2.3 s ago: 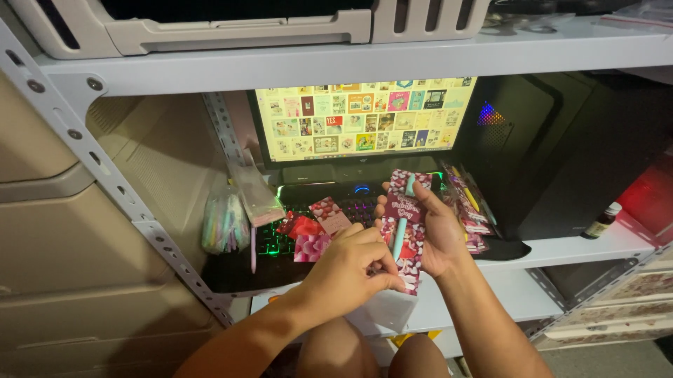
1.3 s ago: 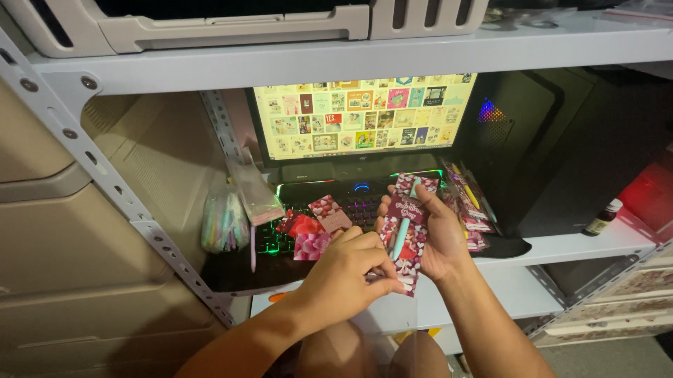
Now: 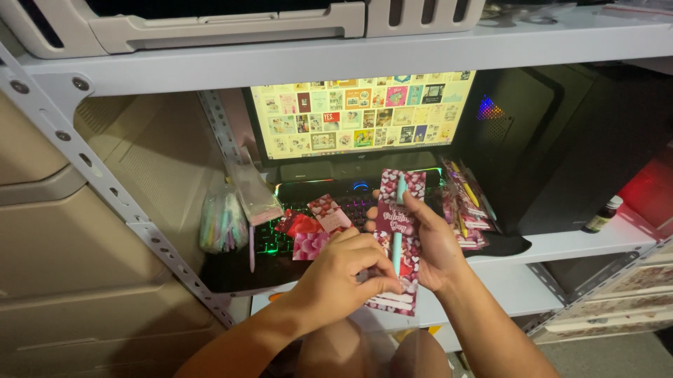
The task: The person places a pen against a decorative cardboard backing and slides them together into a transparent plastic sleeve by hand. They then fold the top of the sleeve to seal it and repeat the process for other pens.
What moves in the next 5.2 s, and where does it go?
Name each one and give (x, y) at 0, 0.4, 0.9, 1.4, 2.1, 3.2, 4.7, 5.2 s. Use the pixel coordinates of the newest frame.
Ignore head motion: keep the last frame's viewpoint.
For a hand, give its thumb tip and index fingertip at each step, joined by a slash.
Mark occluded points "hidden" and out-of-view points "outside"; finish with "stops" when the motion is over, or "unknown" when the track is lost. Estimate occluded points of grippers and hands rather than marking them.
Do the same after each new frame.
maroon Valentine card with teal pen: (397, 242) (388, 253) (391, 275) (374, 293) (376, 288) (387, 287) (392, 271) (397, 255)
clear plastic sleeve: (388, 320) (382, 316) (381, 319) (370, 310) (376, 295) (387, 283) (394, 260) (398, 245)
left hand: (400, 290)/(390, 283) (396, 279)/(385, 273) (397, 288)/(387, 280) (391, 274)/(380, 269) (386, 263)/(375, 258) (395, 267)/(383, 261) (400, 203)/(399, 204) (377, 224)/(373, 193)
right hand: (410, 197)/(381, 201) (400, 210)/(367, 214) (426, 192)/(393, 196) (411, 219)/(367, 230) (389, 271)/(392, 256) (431, 245)/(431, 243) (425, 211)/(423, 202) (410, 206)/(409, 205)

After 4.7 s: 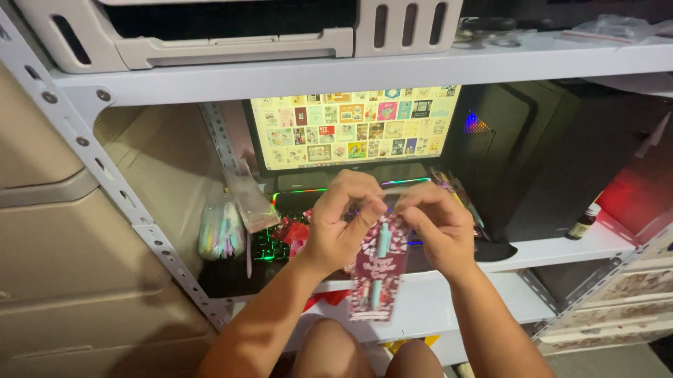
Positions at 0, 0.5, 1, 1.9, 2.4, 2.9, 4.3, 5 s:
maroon Valentine card with teal pen: (380, 267) (386, 256) (399, 257) (392, 259) (390, 266) (378, 260) (387, 301) (381, 300)
clear plastic sleeve: (381, 257) (386, 246) (400, 248) (394, 249) (390, 255) (380, 250) (387, 291) (379, 297)
left hand: (384, 203)/(384, 205) (367, 226)/(363, 198) (380, 280)/(380, 273) (375, 263)/(377, 264) (383, 224)/(385, 224) (381, 196)/(386, 202) (375, 263)/(374, 256) (355, 257)/(379, 263)
right hand: (409, 212)/(407, 204) (397, 209)/(395, 209) (417, 196)/(416, 195) (411, 205)/(410, 212) (398, 207)/(400, 218) (395, 201)/(398, 214) (400, 262)/(397, 259) (388, 282)/(384, 281)

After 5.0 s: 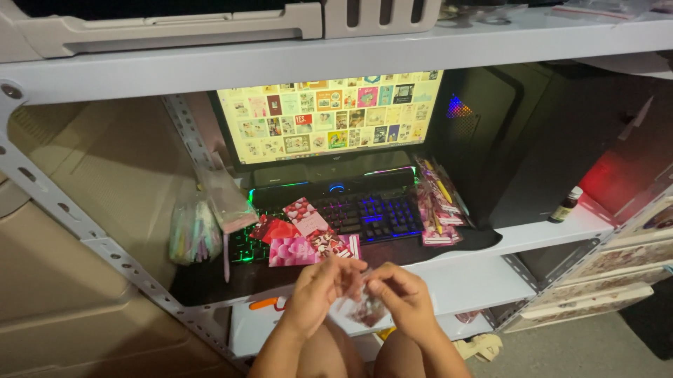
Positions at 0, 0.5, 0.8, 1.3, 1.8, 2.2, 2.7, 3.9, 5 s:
maroon Valentine card with teal pen: (366, 306) (366, 319) (368, 321) (367, 323) (370, 325) (369, 330) (377, 330) (383, 331) (376, 316)
clear plastic sleeve: (364, 302) (363, 317) (365, 319) (365, 322) (370, 324) (369, 329) (377, 329) (383, 329) (376, 309)
left hand: (336, 261)/(363, 267) (362, 296)/(366, 292) (364, 300)/(368, 293) (365, 309)/(365, 303) (367, 312)/(365, 305) (365, 313)/(366, 305) (370, 312)/(367, 307) (374, 305)/(370, 298) (284, 336)/(294, 326)
right hand: (373, 286)/(369, 285) (368, 303)/(373, 303) (368, 304)/(376, 302) (367, 307)/(373, 302) (370, 309)/(370, 304) (367, 309)/(368, 305) (372, 310)/(372, 306) (374, 308)/(378, 309) (395, 283)/(395, 285)

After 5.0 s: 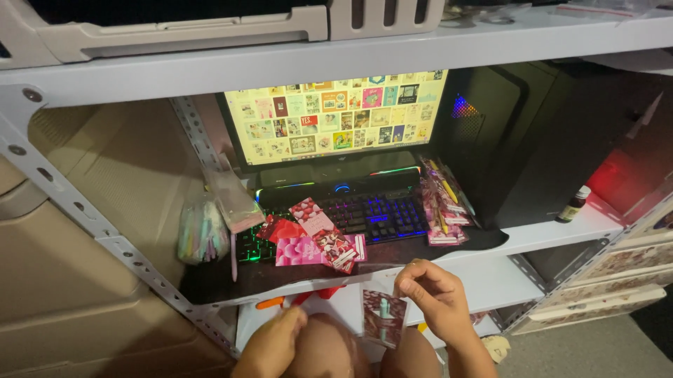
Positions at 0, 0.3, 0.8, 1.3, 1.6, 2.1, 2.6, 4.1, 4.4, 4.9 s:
maroon Valentine card with teal pen: (383, 317) (385, 321) (369, 309) (378, 306) (375, 295) (381, 289) (380, 292) (370, 281) (356, 290) (352, 288)
clear plastic sleeve: (383, 310) (384, 313) (372, 298) (380, 294) (376, 289) (382, 282) (380, 289) (370, 278) (356, 290) (351, 285)
left hand: (291, 337)/(300, 327) (359, 300)/(347, 276) (358, 283)/(353, 277) (359, 282)/(363, 270) (355, 277)/(366, 262) (367, 278)/(372, 266) (366, 269)/(369, 262) (366, 250)/(366, 250) (337, 233)/(342, 241) (314, 236)/(339, 225)
right hand: (401, 284)/(401, 286) (400, 282)/(398, 283) (398, 288)/(410, 278) (402, 279)/(401, 269) (400, 283)/(402, 270) (407, 278)/(408, 269) (406, 271)/(406, 267) (415, 253)/(406, 253) (378, 288)/(357, 259) (364, 296)/(365, 290)

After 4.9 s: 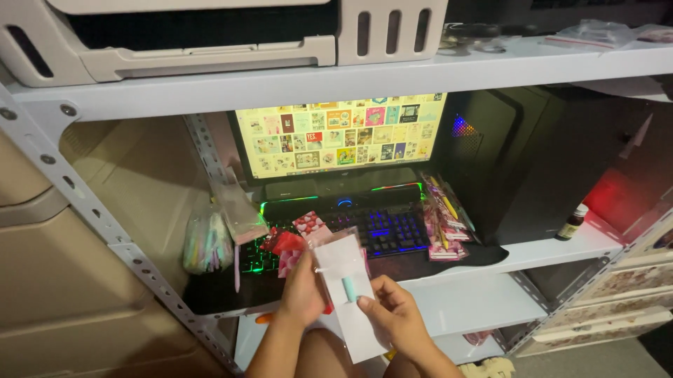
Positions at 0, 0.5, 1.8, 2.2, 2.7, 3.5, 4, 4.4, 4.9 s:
maroon Valentine card with teal pen: (351, 297) (356, 313) (362, 318) (361, 325) (353, 307) (455, 204) stops
clear plastic sleeve: (350, 294) (356, 310) (362, 314) (361, 322) (353, 307) (455, 204) stops
left hand: (315, 245)/(340, 235) (353, 309)/(352, 284) (339, 289)/(341, 273) (351, 294)/(353, 286) (337, 278)/(344, 266) (333, 336)/(338, 319) (258, 282)/(243, 266) (225, 279)/(220, 274) (218, 269)/(212, 270)
right hand: (363, 304)/(364, 299) (365, 314)/(362, 299) (372, 310)/(370, 304) (384, 293)/(376, 298) (369, 330)/(349, 328) (475, 229)/(488, 222) (372, 288)/(371, 280) stops

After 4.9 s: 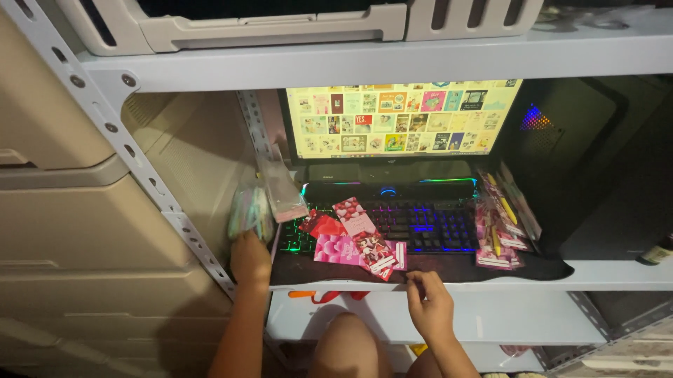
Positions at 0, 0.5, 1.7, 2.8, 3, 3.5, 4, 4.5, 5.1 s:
pink pen: hidden hidden (365, 307) (417, 285) (416, 283) (410, 277) (413, 273) (406, 289) (475, 273)
pink and red heart-patterned card: (365, 237) (365, 237) (365, 237) (365, 237) (365, 237) (371, 235) (377, 239) (379, 267) (387, 276)
left hand: (260, 242)/(255, 242) (263, 243)/(257, 225) (350, 293)/(350, 300) (331, 253)/(316, 251) (326, 252)/(313, 247) (389, 276)/(380, 246) (384, 273)/(386, 265) (369, 267)/(361, 242) (378, 293)/(381, 254)
right hand: (411, 284)/(409, 277) (412, 283)/(410, 276) (382, 321)/(369, 326) (420, 285)/(409, 276) (418, 283)/(409, 275) (412, 277)/(402, 272) (416, 274)/(406, 267) (407, 290)/(396, 284) (483, 277)/(480, 260)

